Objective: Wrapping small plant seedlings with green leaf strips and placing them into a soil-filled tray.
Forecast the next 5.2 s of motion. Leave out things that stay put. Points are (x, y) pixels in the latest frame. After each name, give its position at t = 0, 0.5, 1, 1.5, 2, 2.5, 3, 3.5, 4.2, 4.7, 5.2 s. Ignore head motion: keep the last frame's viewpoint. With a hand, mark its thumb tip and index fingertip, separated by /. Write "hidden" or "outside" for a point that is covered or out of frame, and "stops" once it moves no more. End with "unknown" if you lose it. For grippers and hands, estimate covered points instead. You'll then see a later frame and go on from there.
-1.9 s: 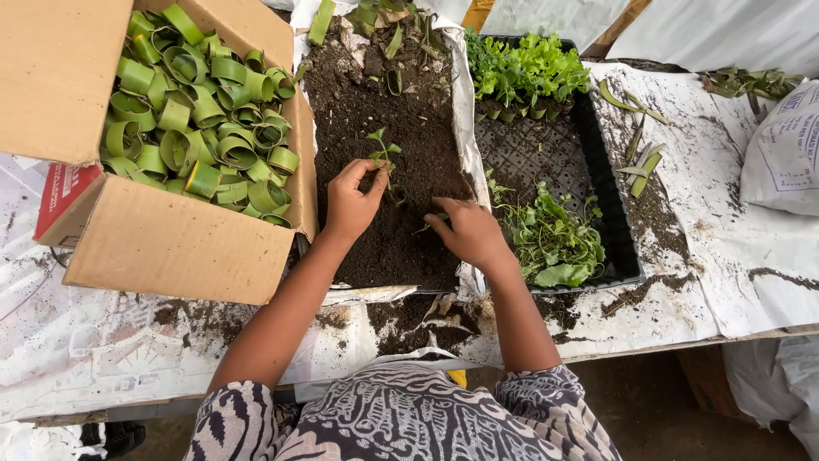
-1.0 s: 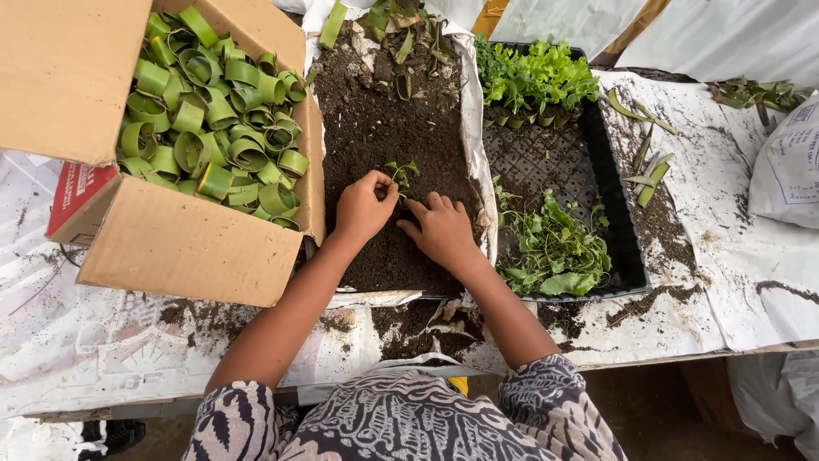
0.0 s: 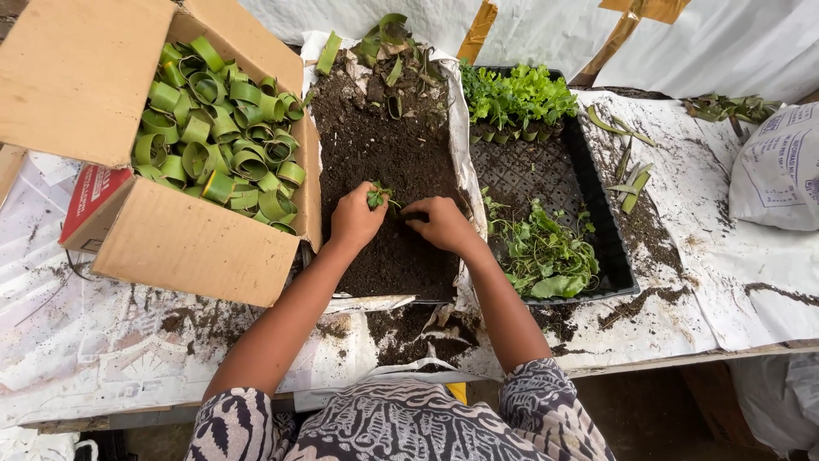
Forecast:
left hand: (381, 196)/(377, 198) (383, 197)/(380, 199) (384, 200)/(381, 204) (402, 206)/(391, 196) (389, 199)/(390, 200) (385, 198)/(388, 196) (385, 208)/(373, 181) (381, 210)/(383, 204) (396, 196)/(390, 190) (395, 198)/(393, 193) (396, 203)/(391, 194)
right hand: (410, 221)/(402, 207) (406, 255)/(404, 240) (425, 218)/(430, 200) (429, 251)/(420, 238) (405, 207)/(402, 187) (402, 205)/(399, 166) (403, 224)/(389, 170) (392, 219)/(417, 158) (385, 243)/(406, 212) (406, 212)/(407, 191) (461, 223)/(477, 208)

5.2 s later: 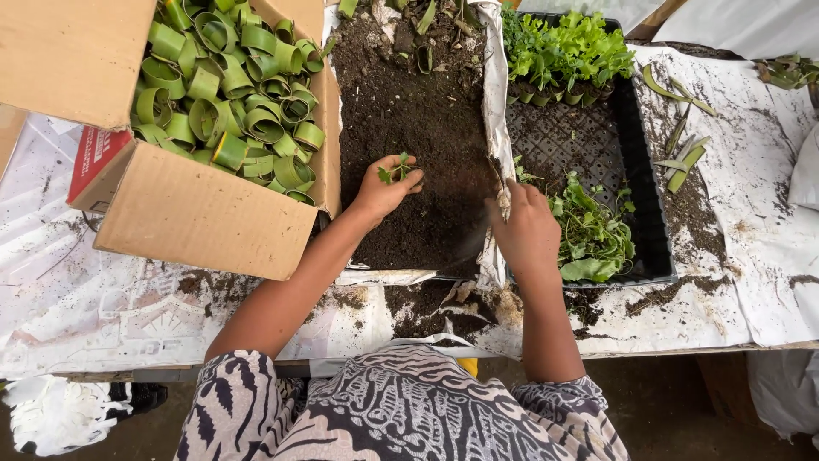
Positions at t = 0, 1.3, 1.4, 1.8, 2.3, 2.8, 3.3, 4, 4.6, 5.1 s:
small seedling with green leaf wrap: (399, 169) (394, 156) (393, 158) (391, 156) (390, 156) (402, 140) (407, 146) (401, 147) (420, 158) (405, 145)
left hand: (419, 173)/(414, 162) (416, 153)/(410, 153) (415, 154)/(410, 155) (414, 158)/(413, 159) (406, 158)/(403, 161) (437, 143)/(437, 147) (433, 148)/(425, 135) (434, 120)/(427, 131) (446, 154)/(438, 141) (436, 131)/(439, 138)
right hand: (490, 201)/(509, 184) (425, 232)/(421, 207) (430, 221)/(422, 204) (434, 176)/(440, 137) (425, 226)/(422, 207) (447, 160)/(449, 129) (409, 236)/(418, 191) (450, 162)/(440, 129) (412, 241)/(413, 211) (458, 161)/(440, 137)

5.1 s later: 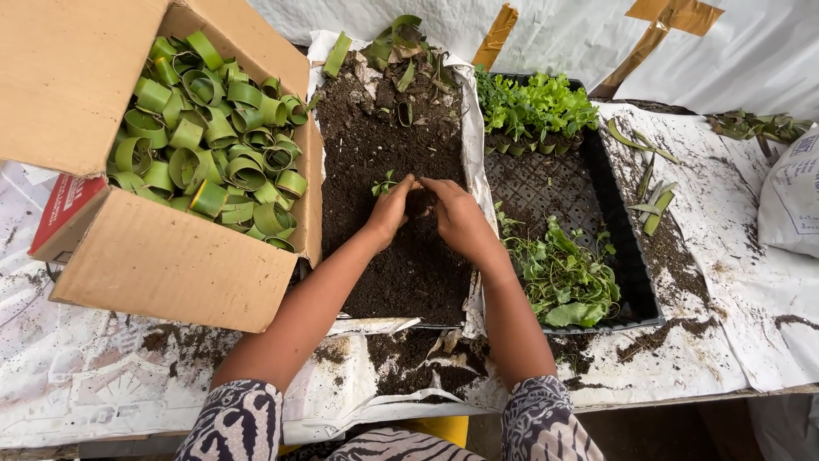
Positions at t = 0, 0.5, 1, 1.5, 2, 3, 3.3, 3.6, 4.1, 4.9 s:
small seedling with green leaf wrap: (388, 187) (408, 198) (407, 195) (426, 211) (415, 200) (422, 204) (423, 205) (421, 199) (422, 203) (426, 211)
left hand: (417, 172)/(420, 180) (427, 193)/(417, 167) (418, 191)/(399, 144) (427, 205)/(437, 160) (422, 194)/(408, 154) (420, 200)/(422, 165) (422, 200)/(425, 162) (425, 200)/(416, 162) (422, 207)/(423, 165) (417, 210)/(429, 167)
right hand: (439, 199)/(421, 178) (367, 293)/(385, 225) (407, 266)/(399, 252) (457, 189)/(450, 175) (390, 253)/(402, 224) (442, 185)/(436, 176) (445, 189)/(431, 176) (423, 224)/(423, 206) (412, 288)/(405, 270) (441, 186)/(428, 174)

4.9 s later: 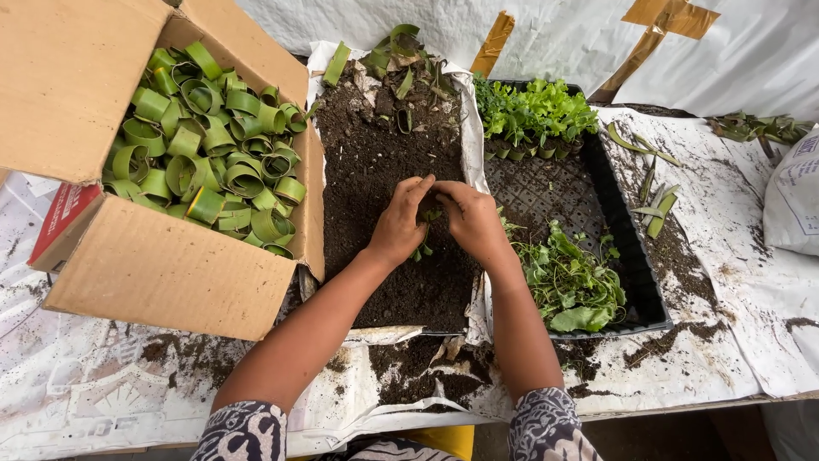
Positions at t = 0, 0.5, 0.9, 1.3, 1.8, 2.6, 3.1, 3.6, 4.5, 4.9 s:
small seedling with green leaf wrap: (429, 220) (422, 211) (418, 205) (422, 207) (430, 218) (402, 206) (409, 205) (412, 203) (449, 188) (520, 127)
left hand: (420, 218)/(432, 176) (420, 214)/(423, 174) (415, 212)/(421, 173) (413, 212)/(425, 173) (419, 213)/(430, 168) (427, 195)/(425, 189) (430, 205)/(425, 191) (429, 203)/(425, 193) (433, 182)/(431, 177) (508, 146)/(504, 139)
right hand: (444, 195)/(431, 182) (442, 216)/(438, 193) (397, 300)/(414, 261) (442, 262)/(437, 253) (449, 195)/(439, 168) (415, 279)/(405, 274) (438, 195)/(426, 182) (430, 220)/(428, 187) (431, 199)/(443, 174) (508, 150)/(521, 136)

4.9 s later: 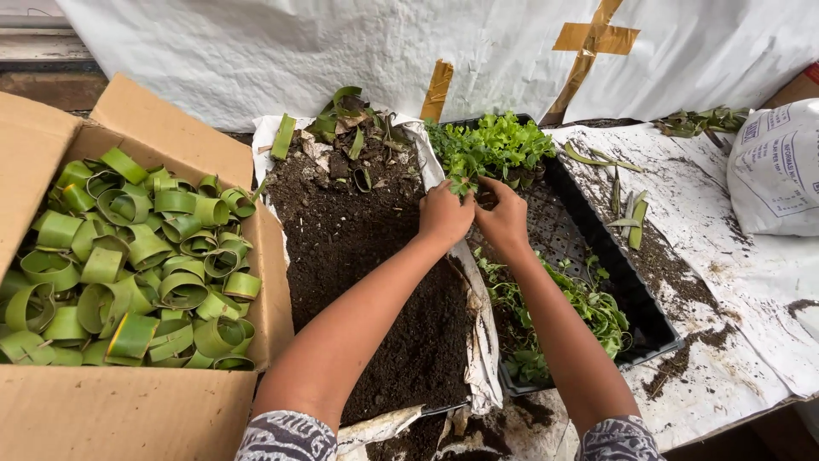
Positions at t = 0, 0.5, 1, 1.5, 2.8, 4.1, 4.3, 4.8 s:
small seedling with green leaf wrap: (471, 188) (464, 195) (450, 190) stops
rolled green leaf ring: (242, 286) (242, 286) (242, 286) (266, 247) (374, 235) (373, 221) (375, 230) (376, 229)
left hand: (471, 189)/(466, 181) (460, 196)/(447, 174) (382, 227)/(362, 210) (370, 246)/(344, 229) (381, 243)/(344, 219) (372, 235)/(368, 232) (379, 241)/(375, 238) (382, 240)/(372, 226)
right hand: (471, 195)/(481, 178) (457, 211)/(462, 195) (385, 179)/(383, 169) (267, 264)/(272, 245) (386, 241)/(378, 221) (380, 225)/(398, 234) (407, 186)/(407, 203) (377, 229)/(378, 222)

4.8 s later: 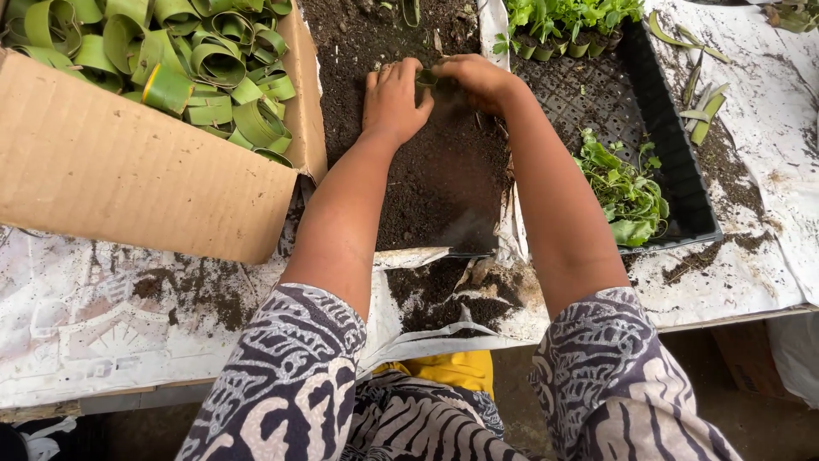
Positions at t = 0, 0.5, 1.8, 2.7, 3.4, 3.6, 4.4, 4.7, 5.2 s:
rolled green leaf ring: (426, 77) (431, 80) (427, 74) (432, 101) (429, 98) (433, 106) (431, 115) (437, 116) (434, 101)
left hand: (430, 92)/(421, 73) (433, 92)/(423, 74) (404, 13)/(373, 21) (421, 73)/(418, 65) (420, 91)/(421, 77) (436, 114)/(432, 78) (427, 111)/(428, 66) (427, 115)/(433, 77) (430, 120)/(417, 54)
right hand: (430, 71)/(429, 69) (447, 131)/(451, 109) (424, 86)/(433, 64) (426, 106)/(429, 92) (447, 96)/(441, 75) (461, 85)/(455, 73) (430, 142)/(440, 98) (449, 119)/(444, 97) (449, 97)/(441, 57)

